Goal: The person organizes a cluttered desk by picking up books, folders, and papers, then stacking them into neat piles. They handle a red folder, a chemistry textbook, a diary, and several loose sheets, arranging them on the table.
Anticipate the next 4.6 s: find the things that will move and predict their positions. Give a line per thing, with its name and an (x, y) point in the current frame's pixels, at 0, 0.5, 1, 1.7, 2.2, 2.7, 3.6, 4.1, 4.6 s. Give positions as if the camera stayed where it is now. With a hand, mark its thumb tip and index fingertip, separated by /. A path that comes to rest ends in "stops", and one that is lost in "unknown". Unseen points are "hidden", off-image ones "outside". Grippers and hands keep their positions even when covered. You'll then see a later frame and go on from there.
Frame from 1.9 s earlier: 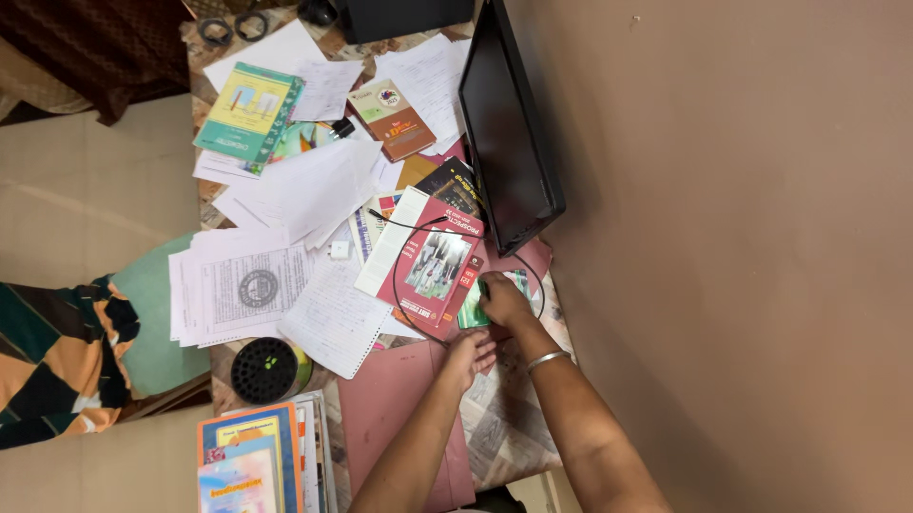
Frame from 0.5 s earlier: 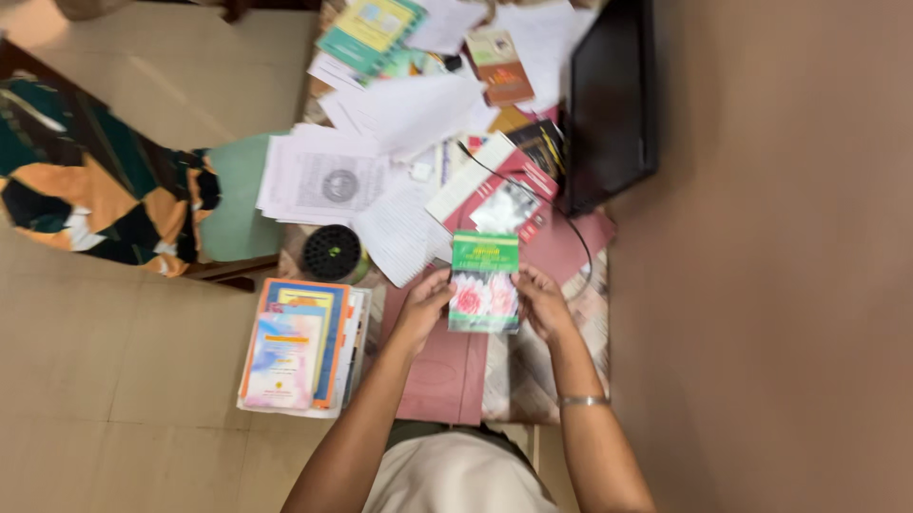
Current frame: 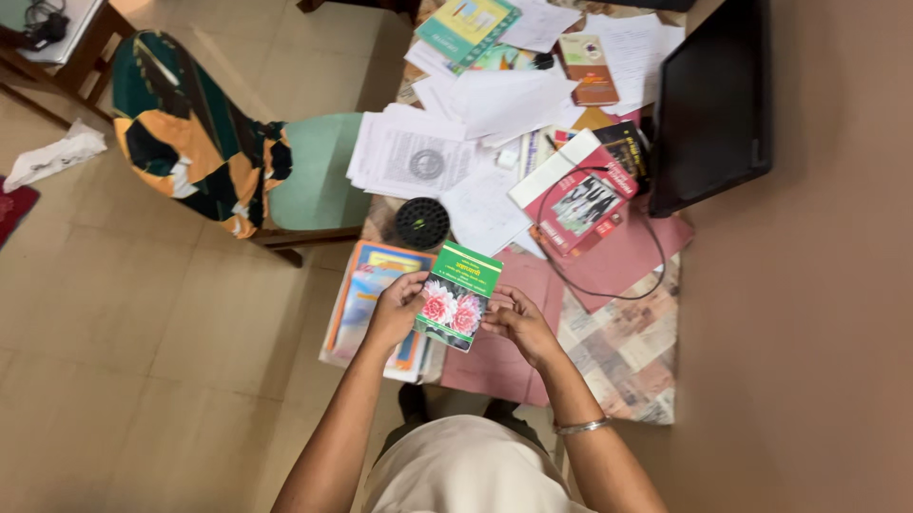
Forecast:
green booklet with pink flowers: (456, 296) (388, 308) (389, 306) (384, 302) (381, 307) stops
red and white prospectus: (573, 197) (573, 197) (573, 197) (573, 197) (573, 197) (573, 197) (588, 190) (596, 145) (565, 202)
looped black cable: (599, 232) (599, 232) (599, 232) (599, 232) (599, 232) (599, 232) (599, 232) (616, 246) (616, 253)
left hand: (427, 297)/(429, 278) (341, 317)/(340, 295) (349, 319)/(340, 292) (349, 324)/(337, 295) (350, 312)/(324, 281) (505, 269)/(505, 241) (558, 196)/(557, 191) (579, 144)/(578, 138) (590, 170)/(595, 159)
right hand: (495, 313)/(489, 289) (397, 321)/(408, 299) (389, 324)/(398, 304) (383, 334)/(398, 308) (420, 324)/(425, 304) (549, 282)/(539, 275) (600, 237)/(593, 232) (619, 233)/(635, 217) (605, 197)/(602, 190)

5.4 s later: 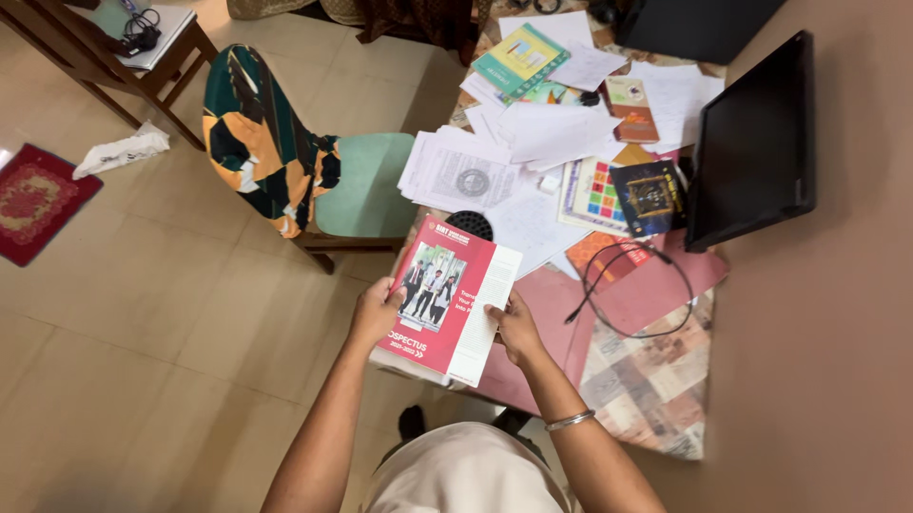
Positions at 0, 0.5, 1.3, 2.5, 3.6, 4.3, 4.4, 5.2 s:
red and white prospectus: (447, 301) (429, 299) (429, 309) (414, 257) stops
left hand: (405, 288)/(405, 287) (381, 299)/(377, 288) (369, 341)/(381, 327) (127, 221)/(126, 201) outside outside outside outside
right hand: (488, 306)/(490, 290) (459, 319)/(471, 295) (423, 349)/(411, 326) (180, 203)/(173, 203) outside outside outside outside

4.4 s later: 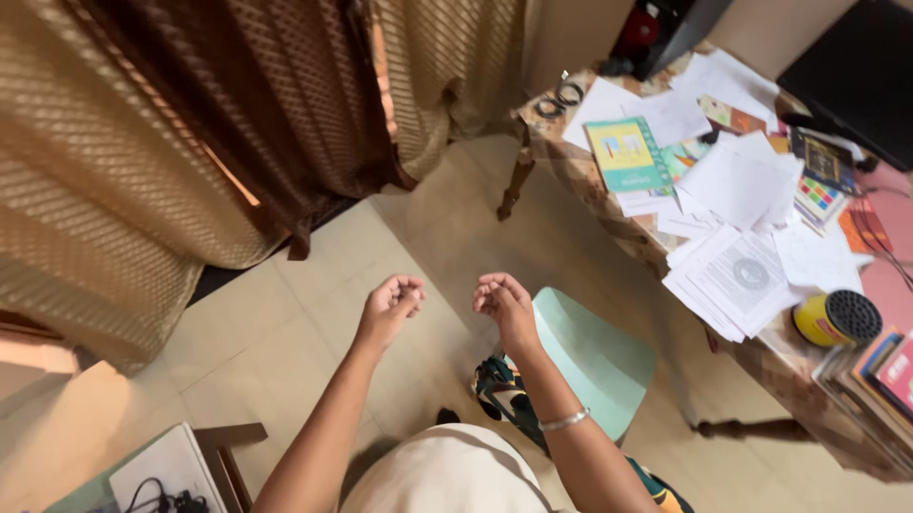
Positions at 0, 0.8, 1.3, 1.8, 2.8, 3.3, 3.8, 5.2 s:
teal and yellow chemistry textbook: (626, 155) (626, 155) (626, 155) (626, 155) (626, 155) (646, 140) (641, 142) (744, 75)
left hand: (417, 293)/(421, 285) (462, 147)/(469, 148) (539, 109)/(545, 111) (620, 81)/(625, 82) (670, 50)/(674, 54) (630, 96)/(626, 90) (626, 104)/(617, 107) (705, 23)/(703, 12)
right hand: (494, 284)/(483, 282) (509, 186)/(504, 182) (590, 154)/(587, 150) (672, 121)/(667, 119) (716, 106)/(711, 105) (683, 153)/(677, 163) (681, 146)/(674, 154) (773, 70)/(768, 72)

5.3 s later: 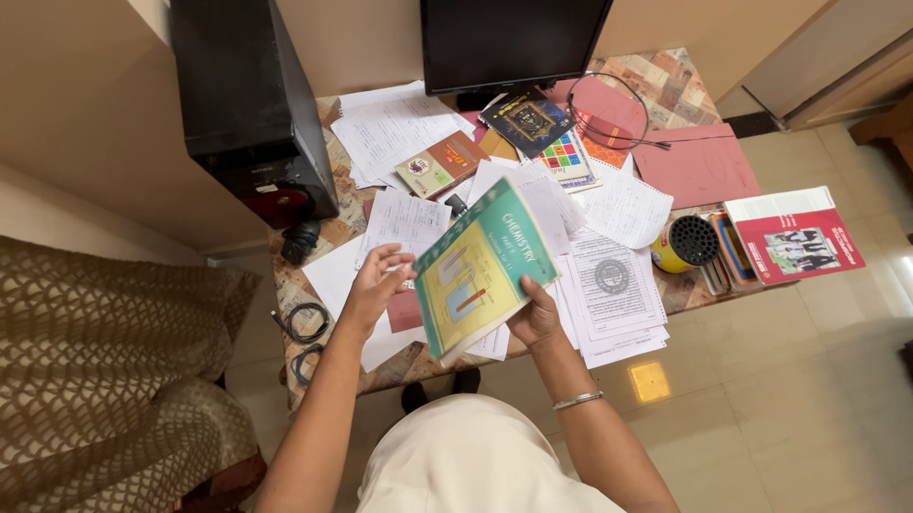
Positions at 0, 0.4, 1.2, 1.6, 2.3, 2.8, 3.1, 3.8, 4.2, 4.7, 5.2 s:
teal and yellow chemistry textbook: (481, 268) (470, 300) (469, 314) (487, 325) (519, 317) (559, 318) (592, 319) (679, 320) (738, 312) (790, 316) (858, 339)
left hand: (406, 269)/(402, 249) (433, 287)/(436, 279) (438, 324)/(439, 296) (455, 337)/(460, 304) (498, 325)/(496, 294) (552, 326)/(545, 295) (588, 330)/(585, 305) (683, 323)/(679, 293) (760, 298)/(763, 275) (813, 297)/(815, 278) (900, 323)/(897, 309)
right hand: (524, 278)/(506, 262) (531, 280)/(498, 274) (507, 335)/(502, 323) (532, 346)/(525, 324) (568, 331)/(561, 312) (607, 330)/(602, 312) (648, 334)/(641, 316) (743, 342)/(735, 326) (802, 338)/(796, 324) (860, 348)/(853, 335) outside

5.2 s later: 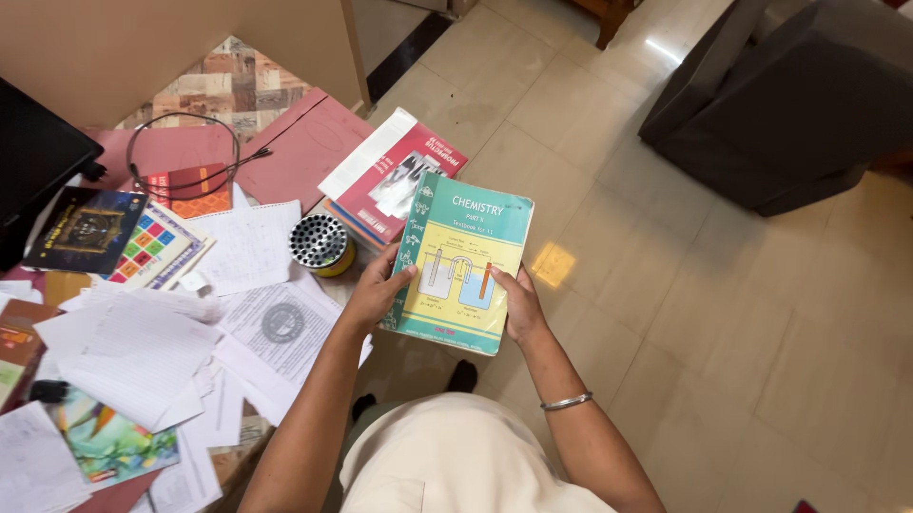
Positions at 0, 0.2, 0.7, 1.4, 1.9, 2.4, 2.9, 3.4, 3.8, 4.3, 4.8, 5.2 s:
teal and yellow chemistry textbook: (458, 264) (483, 244) (502, 189) (514, 66) outside outside (427, 9) (381, 71) (396, 128) (413, 163) (415, 177) (414, 183)
left hand: (415, 269)/(419, 247) (444, 250)/(446, 232) (471, 187)/(469, 173) (483, 66)/(481, 57) (520, 3)/outside outside (438, 17)/(412, 18) (407, 75)/(386, 86) (433, 124)/(422, 138) (448, 163)/(443, 183) (448, 184)/(444, 205) (448, 186)/(447, 219)
right hand: (495, 270)/(489, 254) (517, 252)/(511, 238) (536, 189)/(528, 179) (548, 68)/(540, 58) outside outside outside (377, 41)/(357, 54) (381, 96)/(367, 114) (395, 131)/(382, 151) (391, 141)/(370, 158) (395, 147)/(366, 161)

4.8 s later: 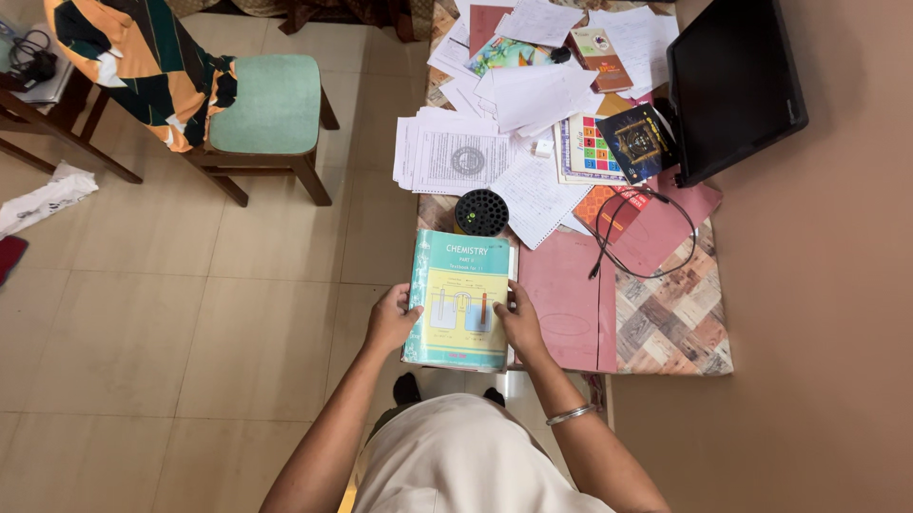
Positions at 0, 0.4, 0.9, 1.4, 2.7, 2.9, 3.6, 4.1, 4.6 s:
left hand: (420, 308)/(412, 286) (421, 309)/(400, 273) (436, 323)/(407, 279) (439, 327)/(407, 292) (428, 320)/(417, 324) (427, 323)/(427, 319) (388, 309)/(364, 279) (273, 267)/(281, 246) (260, 161)/(270, 146)
right hand: (496, 304)/(504, 281) (494, 313)/(512, 290) (489, 318)/(511, 294) (494, 318)/(501, 307) (490, 322)/(502, 316) (489, 321)/(494, 317) (417, 292)/(411, 280) (328, 248)/(320, 244) (307, 152)/(298, 151)

